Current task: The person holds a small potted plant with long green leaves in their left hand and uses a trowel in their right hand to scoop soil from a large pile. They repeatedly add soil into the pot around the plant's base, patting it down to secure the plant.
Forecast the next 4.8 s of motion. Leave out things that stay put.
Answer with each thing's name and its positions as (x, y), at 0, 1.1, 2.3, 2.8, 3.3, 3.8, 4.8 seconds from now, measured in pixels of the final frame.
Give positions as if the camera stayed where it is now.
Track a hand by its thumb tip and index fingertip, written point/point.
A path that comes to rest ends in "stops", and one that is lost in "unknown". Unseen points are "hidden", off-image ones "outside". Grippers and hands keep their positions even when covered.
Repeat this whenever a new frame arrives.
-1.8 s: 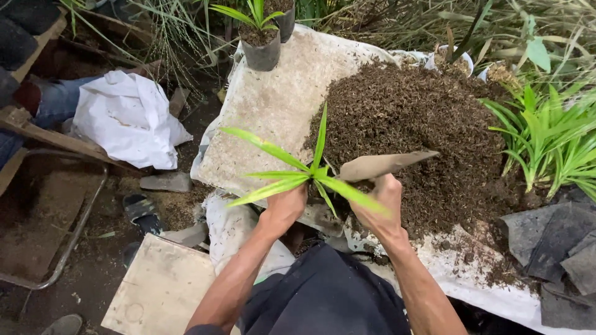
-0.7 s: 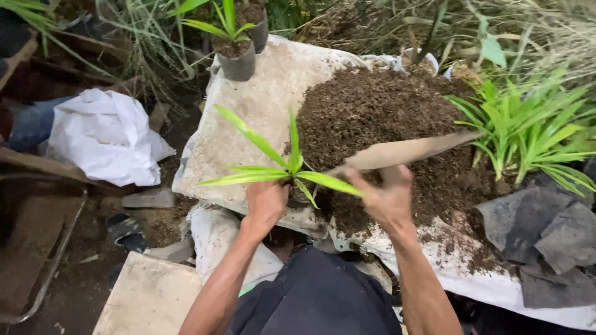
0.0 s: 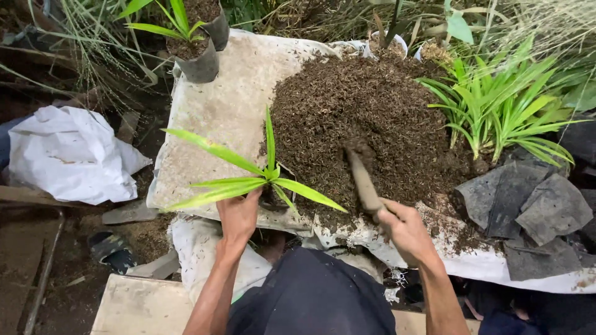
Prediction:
metal hand trowel: (365, 186) (393, 179) (359, 127) (308, 134) (306, 133) (309, 142) (299, 155)
left hand: (262, 181)/(260, 192) (259, 183)/(251, 171) (259, 191)/(252, 173) (262, 189)/(257, 173) (244, 201)/(260, 186) (261, 190)/(257, 175) (267, 189)/(262, 188)
right hand: (380, 213)/(376, 204) (402, 200)/(405, 182) (324, 160)/(337, 136) (282, 158)/(295, 141) (282, 155)/(292, 142) (282, 171)/(299, 155) (273, 184)/(287, 165)

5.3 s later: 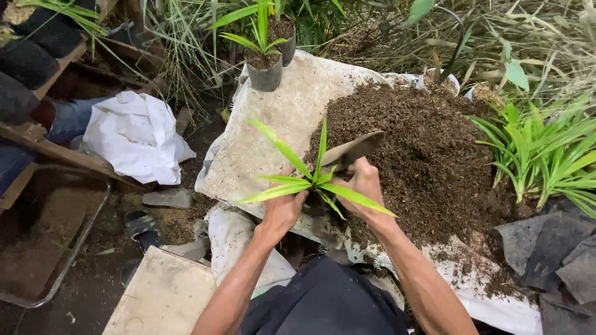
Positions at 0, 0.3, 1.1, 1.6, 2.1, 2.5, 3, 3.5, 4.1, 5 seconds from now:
metal hand trowel: (349, 152) (364, 157) (451, 223) (420, 195) (420, 195) (377, 192) (399, 176) (423, 205) (421, 200) (367, 194)
left hand: (309, 192)/(297, 165) (308, 190)/(301, 177) (313, 190)/(313, 190) (304, 191)/(303, 171) (304, 191)/(307, 184) (303, 188)/(308, 178) (309, 197)/(314, 184) (319, 194)/(315, 184) (317, 191)/(319, 183) (306, 197)/(306, 166)
right hand: (322, 170)/(336, 162) (334, 180)/(348, 169) (464, 246)/(463, 238) (418, 218)/(424, 205) (424, 219)/(432, 204) (392, 209)/(388, 198) (411, 209)/(417, 189) (430, 221)/(421, 212) (423, 223)/(425, 209) (379, 208)/(379, 202)

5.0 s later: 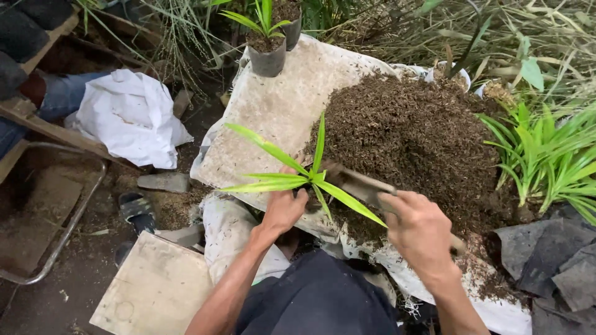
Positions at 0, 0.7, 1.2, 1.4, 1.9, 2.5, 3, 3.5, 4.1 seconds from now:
metal hand trowel: (368, 190) (415, 163) (380, 154) (377, 146) (389, 167) (373, 149) (388, 170) (368, 153) (388, 162)
left hand: (304, 190)/(306, 158) (308, 188)/(297, 162) (300, 190)/(305, 198) (307, 186)/(304, 167) (303, 188)/(300, 190) (308, 186)/(302, 173) (305, 187)/(302, 191) stops
right hand: (380, 205)/(380, 198) (373, 178)/(389, 157) (340, 170)/(358, 149) (335, 161)/(349, 142) (343, 179)/(351, 167) (337, 165)/(354, 153) (343, 184)/(362, 172) (330, 170)/(341, 163) (342, 169)/(346, 165)

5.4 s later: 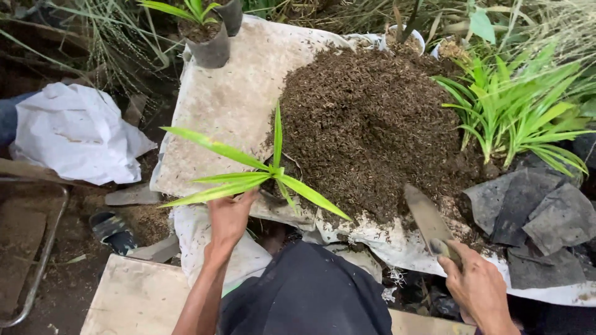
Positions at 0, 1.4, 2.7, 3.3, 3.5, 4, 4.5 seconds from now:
metal hand trowel: (431, 226) (325, 165) (337, 151) (322, 137) (320, 152) (382, 151) (380, 175)
left hand: (258, 188)/(258, 188) (257, 178)/(267, 166) (262, 176)/(265, 177) (264, 177)/(259, 158) (268, 181)/(265, 167) (260, 182)/(257, 155) (276, 181)/(254, 150)
right hand: (444, 259)/(448, 243) (335, 173)/(330, 170) (298, 176)/(308, 156) (287, 163)/(301, 150) (291, 173)/(295, 165) (378, 183)/(411, 159) (395, 198)/(399, 177)

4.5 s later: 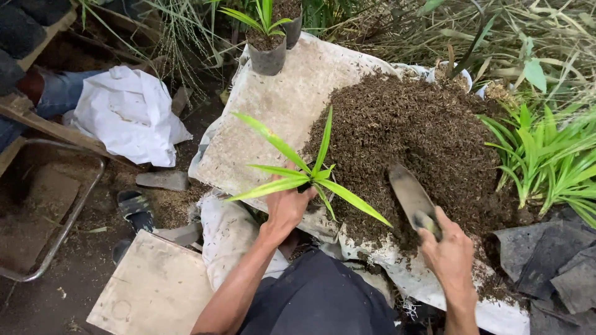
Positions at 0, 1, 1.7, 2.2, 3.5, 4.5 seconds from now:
metal hand trowel: (414, 202) (419, 205) (378, 165) (381, 167) (388, 153) (392, 157)
left hand: (315, 190)/(298, 157) (319, 185)/(306, 166) (307, 196)/(297, 161) (304, 195)/(299, 172) (306, 184)/(303, 177) (304, 190)/(303, 188)
right hand: (427, 227)/(433, 207) (430, 238)/(440, 221) (389, 195)/(411, 168) (346, 191)/(355, 176) (330, 164)/(335, 168) (330, 164)/(335, 168)

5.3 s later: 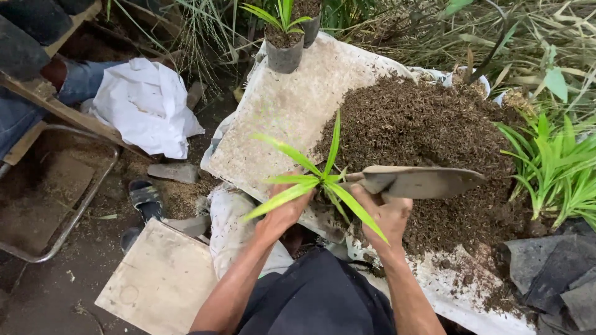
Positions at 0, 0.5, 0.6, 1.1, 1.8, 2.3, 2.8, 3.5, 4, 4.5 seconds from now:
metal hand trowel: (412, 181) (403, 155) (390, 163) (439, 179) (461, 245) (427, 214) (399, 198) (447, 161) (411, 168) (395, 170)
left hand: (313, 188)/(312, 198) (312, 181)/(308, 166) (313, 181)/(310, 167) (325, 193)/(301, 157) (324, 186)/(315, 165) (327, 185)/(314, 159) (324, 191)/(318, 157) (307, 196)/(313, 171) (315, 178)/(320, 174) (314, 181)/(312, 182)
right hand: (348, 189)/(357, 194) (348, 161)/(369, 156) (361, 180)/(360, 172) (426, 211)/(465, 191) (468, 274)/(481, 257) (427, 235)/(438, 221) (408, 223)/(427, 198) (419, 178)/(428, 186) (367, 178)/(377, 163) (352, 188)/(355, 173)

